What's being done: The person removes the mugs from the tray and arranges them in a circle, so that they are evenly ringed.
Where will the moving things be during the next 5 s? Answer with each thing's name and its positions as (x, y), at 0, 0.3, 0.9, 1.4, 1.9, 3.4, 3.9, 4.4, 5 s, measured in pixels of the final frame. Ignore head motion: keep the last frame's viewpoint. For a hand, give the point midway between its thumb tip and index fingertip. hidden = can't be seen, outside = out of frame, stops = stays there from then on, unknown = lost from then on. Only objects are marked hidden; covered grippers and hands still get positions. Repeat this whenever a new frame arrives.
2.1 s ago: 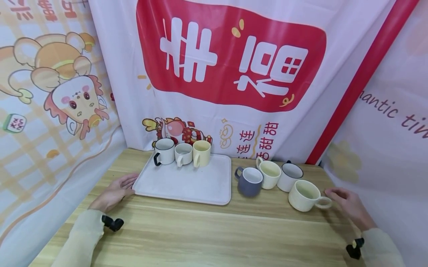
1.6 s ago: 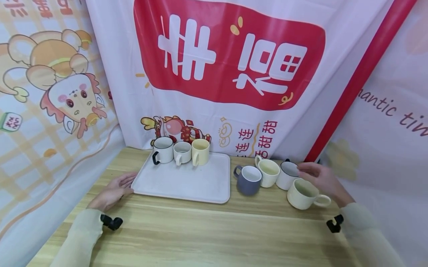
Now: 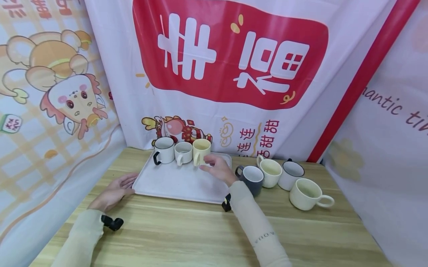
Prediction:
tall yellow mug: (201, 151) (201, 151) (200, 154) (200, 164) (204, 175) (283, 204) (294, 211) stops
right hand: (198, 163) (192, 163) (192, 160) (199, 167) (208, 177) (296, 207) (307, 215) stops

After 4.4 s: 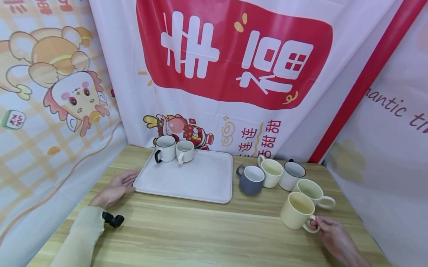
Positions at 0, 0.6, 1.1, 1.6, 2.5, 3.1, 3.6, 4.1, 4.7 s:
short white mug: (185, 151) (185, 151) (185, 151) (185, 151) (185, 151) (185, 151) (185, 151) (184, 151) (183, 167)
right hand: (309, 217) (311, 217) (312, 201) (271, 180) (198, 171) (179, 165) (176, 162) (173, 162) (181, 173)

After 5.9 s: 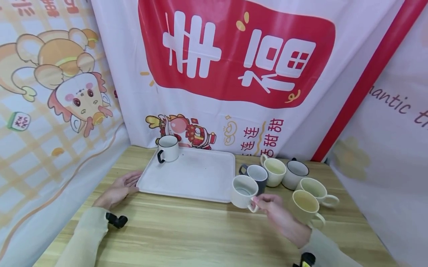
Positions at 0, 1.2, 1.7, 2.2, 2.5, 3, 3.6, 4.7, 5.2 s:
short white mug: (244, 191) (280, 211) stops
white mug with black rim and handle: (169, 148) (169, 148) (169, 148) (169, 148) (169, 148) (169, 148) (169, 148) (161, 166) (179, 175)
right hand: (248, 201) (282, 225) (284, 225) (249, 191) (215, 180) (183, 171) (161, 161) (157, 173) (177, 183)

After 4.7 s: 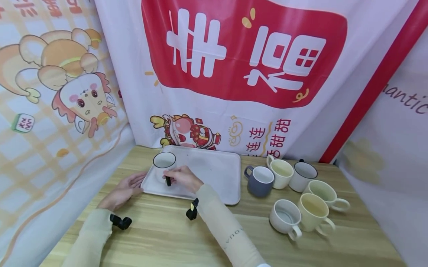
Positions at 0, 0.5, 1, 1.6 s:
white mug with black rim and handle: (165, 167) (183, 176) (226, 181) (255, 194)
right hand: (161, 174) (181, 184) (218, 194) (244, 205)

